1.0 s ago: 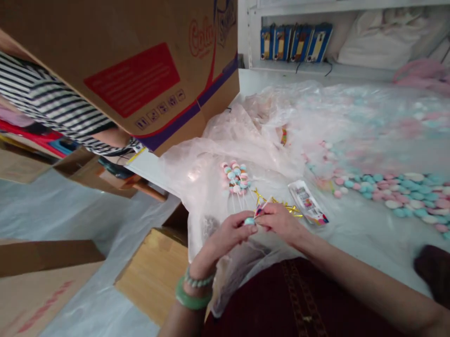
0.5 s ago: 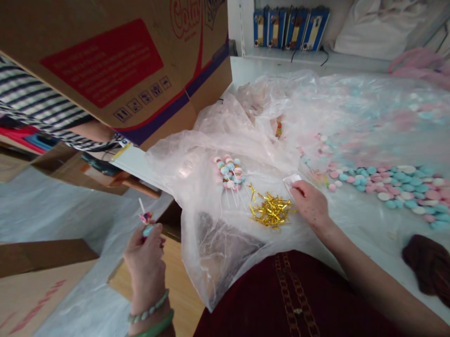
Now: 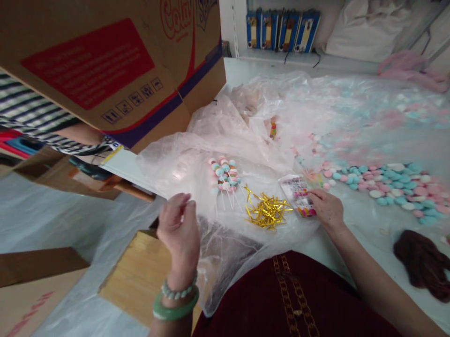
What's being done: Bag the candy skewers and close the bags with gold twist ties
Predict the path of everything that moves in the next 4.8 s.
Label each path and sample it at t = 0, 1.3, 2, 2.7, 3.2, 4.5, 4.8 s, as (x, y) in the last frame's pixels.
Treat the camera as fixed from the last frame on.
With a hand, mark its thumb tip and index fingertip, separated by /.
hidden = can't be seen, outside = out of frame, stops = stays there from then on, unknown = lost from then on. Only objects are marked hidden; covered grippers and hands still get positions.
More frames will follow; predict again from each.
pastel marshmallow skewer: (233, 171) (233, 171) (230, 171) (246, 175) (248, 177) (273, 194) (277, 193)
clear printed candy bag: (299, 195) (245, 204) (230, 207) (239, 208) (242, 203) (240, 182) (246, 181)
left hand: (193, 204)/(191, 200) (243, 195)/(243, 196) (228, 199)/(231, 206) (236, 199)/(238, 202) (237, 196)/(238, 198) (235, 182)/(237, 183) (240, 178)/(243, 179)
right hand: (311, 194)/(306, 195) (259, 206)/(257, 209) (233, 181)/(235, 183) (260, 189)/(259, 192) (264, 187)/(261, 190) (301, 211)/(299, 215) (303, 210)/(301, 213)

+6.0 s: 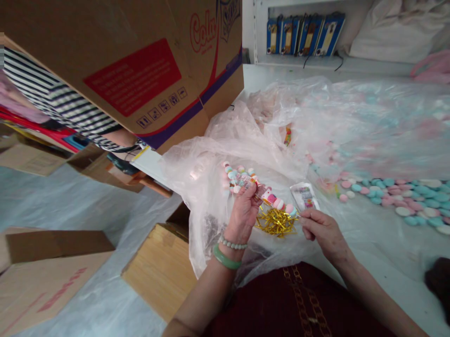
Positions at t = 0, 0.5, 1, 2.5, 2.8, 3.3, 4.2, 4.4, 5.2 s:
pastel marshmallow skewer: (279, 204) (276, 202) (272, 199) (267, 198) (267, 199) (270, 199) (266, 199) (267, 195) (264, 191)
left hand: (255, 183)/(253, 182) (256, 184)/(257, 184) (267, 186)/(267, 186) (260, 178)/(262, 183) (259, 179)/(262, 184) (260, 181)/(267, 188) (265, 185)/(272, 192) (267, 187)/(274, 195) (265, 186)/(269, 191)
right hand: (300, 219)/(301, 226) (293, 219)/(293, 227) (286, 218)/(290, 224) (281, 216)/(279, 221) (282, 217)/(278, 222) (282, 217)/(288, 220) (276, 218)/(279, 224) (275, 211)/(280, 216) (276, 209)/(275, 215)

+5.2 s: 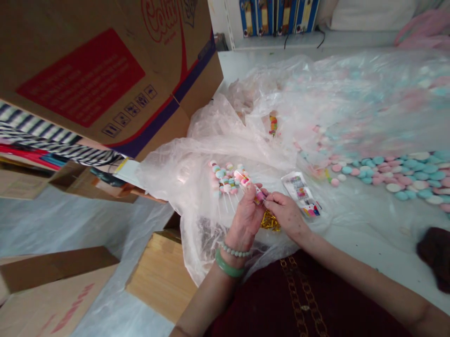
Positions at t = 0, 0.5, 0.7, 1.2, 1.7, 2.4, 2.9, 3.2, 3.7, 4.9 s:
pastel marshmallow skewer: (253, 188) (248, 185) (249, 189) (258, 197) (273, 193) (254, 187) (269, 190) (263, 187) (273, 189) (291, 230)
clear printed candy bag: (248, 183) (248, 184) (248, 187) (257, 196) (273, 193) (254, 185) (269, 188) (264, 185) (273, 187) (294, 231)
gold twist tie: hidden hidden hidden hidden hidden hidden (281, 190) (282, 197) (269, 201) (271, 227)
left hand: (253, 183)/(258, 187) (272, 195)/(265, 207) (268, 198)/(271, 195) (270, 192)/(279, 194) (282, 211)/(283, 226) (253, 200)/(253, 207) (266, 201)/(266, 208) (263, 199)/(264, 206) (274, 202)/(270, 213) (276, 227)/(269, 235)
right hand: (267, 205)/(268, 211) (271, 199)/(262, 196) (273, 205)/(265, 205) (271, 206)/(267, 211) (277, 208)/(275, 205) (291, 204)/(288, 208) (286, 205)/(286, 208) (293, 201)/(289, 204) (281, 207)/(282, 213) (275, 229)/(278, 234)

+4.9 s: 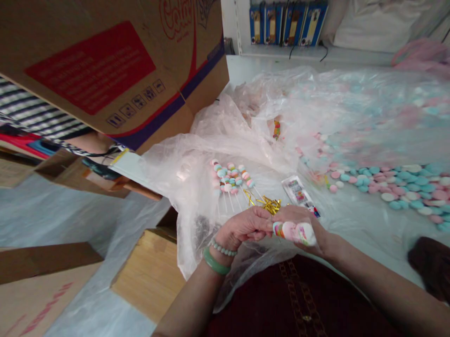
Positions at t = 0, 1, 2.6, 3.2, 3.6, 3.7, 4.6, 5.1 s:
pastel marshmallow skewer: (292, 231) (289, 202) hidden hidden hidden hidden hidden hidden
clear printed candy bag: (295, 232) (292, 204) hidden hidden hidden hidden hidden hidden
gold twist tie: (271, 227) (266, 185) hidden hidden hidden hidden hidden hidden
clear printed candy bag: (300, 196) hidden (311, 186) (245, 211) (233, 208) (237, 212) (255, 196) (253, 197)
pastel marshmallow skewer: (245, 175) (245, 175) (245, 175) (245, 176) (259, 176) (265, 181) (261, 171) (252, 174)
left hand: (277, 228)/(269, 236) (252, 186)/(264, 192) (211, 205)/(212, 203) (249, 201)/(250, 208) (236, 203)/(238, 213) (240, 204)/(241, 210) (256, 189)/(256, 194) (244, 186)/(244, 190)
right hand: (275, 229)/(278, 235) (273, 188)/(275, 195) (317, 192)/(314, 189) (260, 192)/(261, 195) (274, 185)/(274, 190) (281, 189)/(280, 195) (267, 195)/(268, 199) (267, 194)/(268, 198)

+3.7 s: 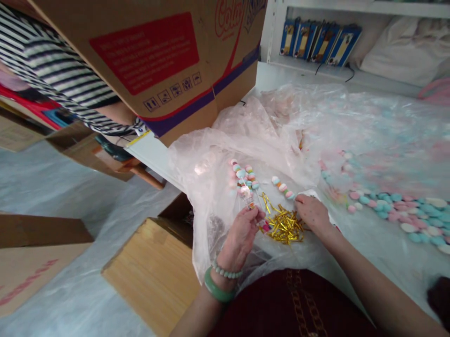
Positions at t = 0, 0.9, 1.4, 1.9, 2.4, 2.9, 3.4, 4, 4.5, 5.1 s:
clear printed candy bag: (255, 215) (277, 202) (273, 203) (264, 199) (253, 192) (254, 189) (261, 191) (264, 191) (263, 188) (262, 180)
pastel marshmallow skewer: (283, 188) (290, 178) (280, 179) (289, 178) (295, 204) (293, 206) (290, 207) (283, 204) (280, 205) (280, 194)
left hand: (261, 208)/(260, 214) (281, 195)/(279, 201) (266, 191)/(265, 194) (269, 193)/(266, 198) (252, 188)/(256, 190) (253, 184)/(254, 186) (272, 191)/(270, 193) (272, 192)/(270, 192) (271, 190)/(274, 192) (271, 183)/(269, 184)
right hand: (299, 200)/(295, 206) (289, 203)/(291, 208) (288, 202)/(289, 206) (298, 201)/(298, 204) (309, 225)/(309, 230) (313, 229)/(308, 230) (302, 227)/(300, 233) (295, 228)/(291, 232) (288, 225)/(292, 236) (289, 212)/(293, 220)

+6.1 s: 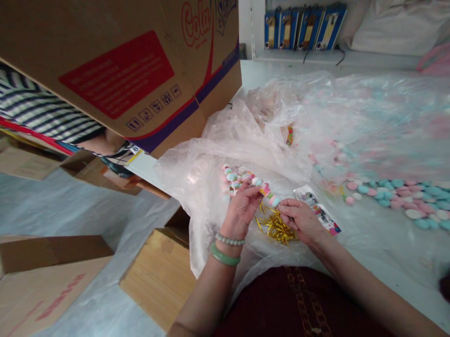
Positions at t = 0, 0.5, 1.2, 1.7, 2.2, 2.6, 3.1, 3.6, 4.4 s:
clear printed candy bag: (253, 184) (251, 187) (257, 192) (256, 190) (256, 190) (257, 194) (262, 188) (262, 187) (254, 191)
left hand: (263, 185)/(257, 181) (258, 179)/(260, 183) (261, 185)/(268, 190) (261, 183)/(261, 185) (264, 184)/(265, 186) (263, 186)/(261, 189) (265, 181)/(266, 185) (264, 181)/(264, 185) (261, 179)/(259, 183)
right hand: (278, 207)/(280, 213) (279, 210)/(283, 214) (276, 210)/(277, 218) (277, 210)/(279, 218) (278, 209)/(281, 216) (281, 208)/(280, 214) (276, 209)/(281, 211) (275, 205)/(279, 209) (279, 217)/(281, 224)

